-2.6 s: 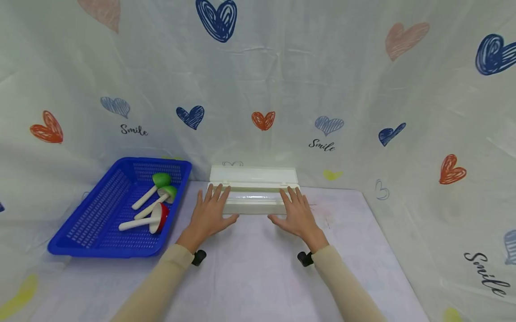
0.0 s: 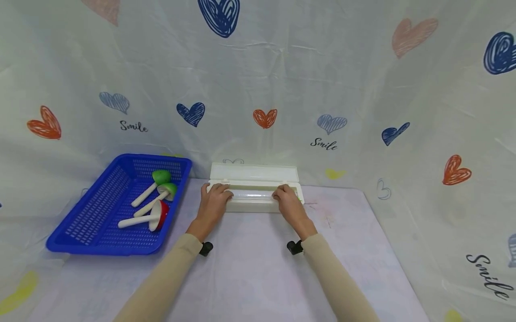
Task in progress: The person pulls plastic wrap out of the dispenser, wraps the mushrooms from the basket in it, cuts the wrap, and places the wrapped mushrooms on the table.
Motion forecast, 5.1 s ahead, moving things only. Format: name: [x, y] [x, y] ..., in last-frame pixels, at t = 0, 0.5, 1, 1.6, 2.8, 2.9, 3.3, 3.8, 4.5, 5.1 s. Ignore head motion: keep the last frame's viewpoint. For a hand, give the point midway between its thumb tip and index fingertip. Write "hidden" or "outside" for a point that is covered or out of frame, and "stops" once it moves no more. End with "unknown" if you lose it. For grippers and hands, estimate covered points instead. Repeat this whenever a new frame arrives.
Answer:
clear plastic wrap: [253, 195] [255, 193] [253, 193] [255, 199] [257, 204] [257, 205] [256, 211] [255, 217] [254, 224] [256, 227]
left hand: [228, 198] [228, 196] [227, 196] [225, 204] [225, 213] [226, 216] [225, 231] [224, 238] [224, 258] [221, 254]
right hand: [271, 198] [275, 193] [275, 194] [277, 203] [283, 213] [283, 215] [283, 227] [284, 233] [280, 243] [288, 243]

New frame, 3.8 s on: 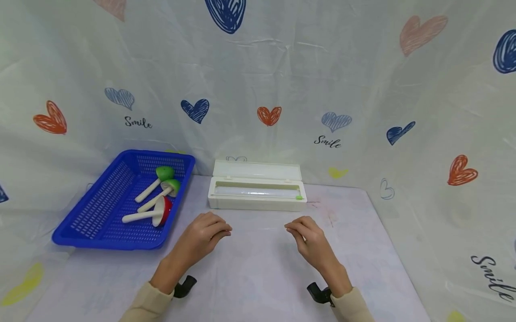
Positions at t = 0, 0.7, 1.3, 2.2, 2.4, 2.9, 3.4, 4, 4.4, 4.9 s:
clear plastic wrap: [258, 215] [257, 222] stops
left hand: [226, 235] [226, 254] [223, 251] [208, 223] [199, 213] [175, 202] [161, 203] [154, 200] [153, 206] [153, 215]
right hand: [286, 231] [282, 241] [290, 242] stops

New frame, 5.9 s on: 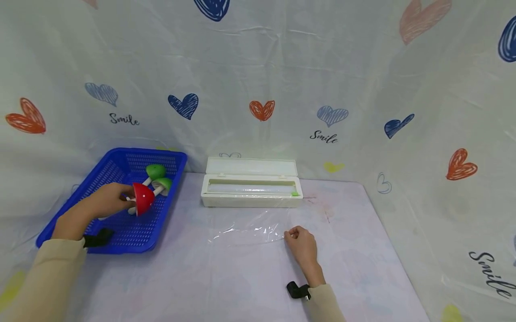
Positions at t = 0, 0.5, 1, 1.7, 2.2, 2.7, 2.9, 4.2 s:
red-capped toy mushroom: [136, 199] [144, 189] [166, 192] [200, 197] [220, 206] [237, 216] [242, 218] [256, 225]
left hand: [130, 204] [140, 193] [164, 194] [198, 201] [220, 210] [238, 220] [243, 222] [256, 228]

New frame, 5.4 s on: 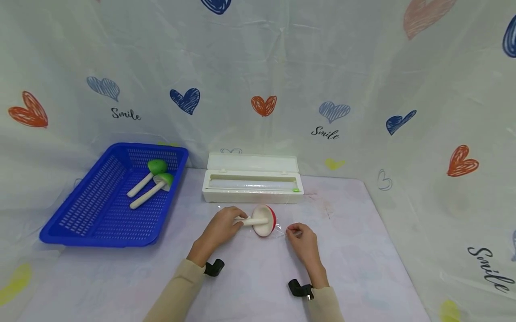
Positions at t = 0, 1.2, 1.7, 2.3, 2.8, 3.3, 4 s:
clear plastic wrap: [252, 221] [252, 222] [251, 219] [243, 218] [242, 217] [244, 215] [247, 213]
left hand: [241, 223] [230, 237] [228, 239] [214, 240] [213, 241] [215, 227] [232, 215]
right hand: [286, 233] [286, 232] [278, 220] [260, 218] [257, 218] [257, 218] [257, 213]

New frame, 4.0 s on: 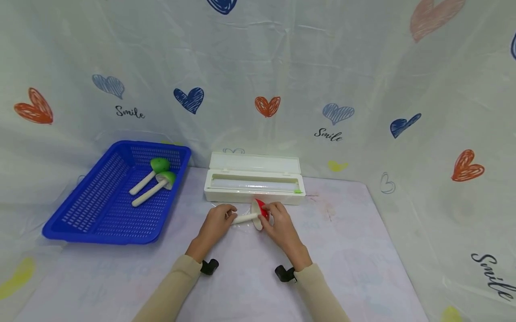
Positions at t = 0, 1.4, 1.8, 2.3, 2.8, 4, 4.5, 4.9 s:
red-capped toy mushroom: [254, 216] [253, 202] [251, 207] [256, 211] [261, 204] [271, 213] [273, 220] [275, 232]
clear plastic wrap: [248, 214] [247, 199] [247, 203] [250, 206] [253, 200] [255, 206] [255, 210] [256, 219]
left hand: [233, 215] [229, 210] [233, 214] [233, 220] [236, 212] [242, 222] [243, 231] [243, 240]
right hand: [259, 214] [258, 203] [255, 206] [257, 211] [263, 203] [273, 214] [278, 220] [277, 228]

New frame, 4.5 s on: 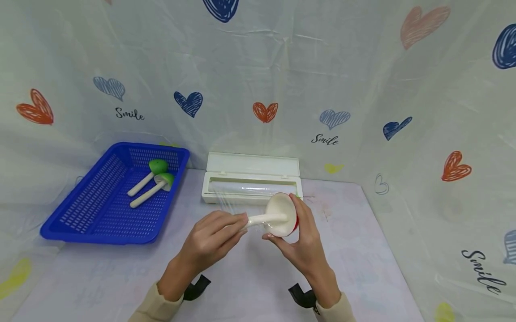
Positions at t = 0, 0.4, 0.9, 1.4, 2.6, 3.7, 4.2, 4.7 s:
red-capped toy mushroom: [272, 217] [273, 229] [269, 243] [265, 243] [258, 227] [254, 215] stops
clear plastic wrap: [254, 208] [255, 216] [254, 224] [253, 221] [249, 216] stops
left hand: [243, 228] [242, 237] [242, 250] [239, 245] [236, 233] [233, 224] stops
right hand: [276, 218] [276, 226] [269, 242] [264, 243] [259, 222] [261, 216] [268, 210] [296, 194]

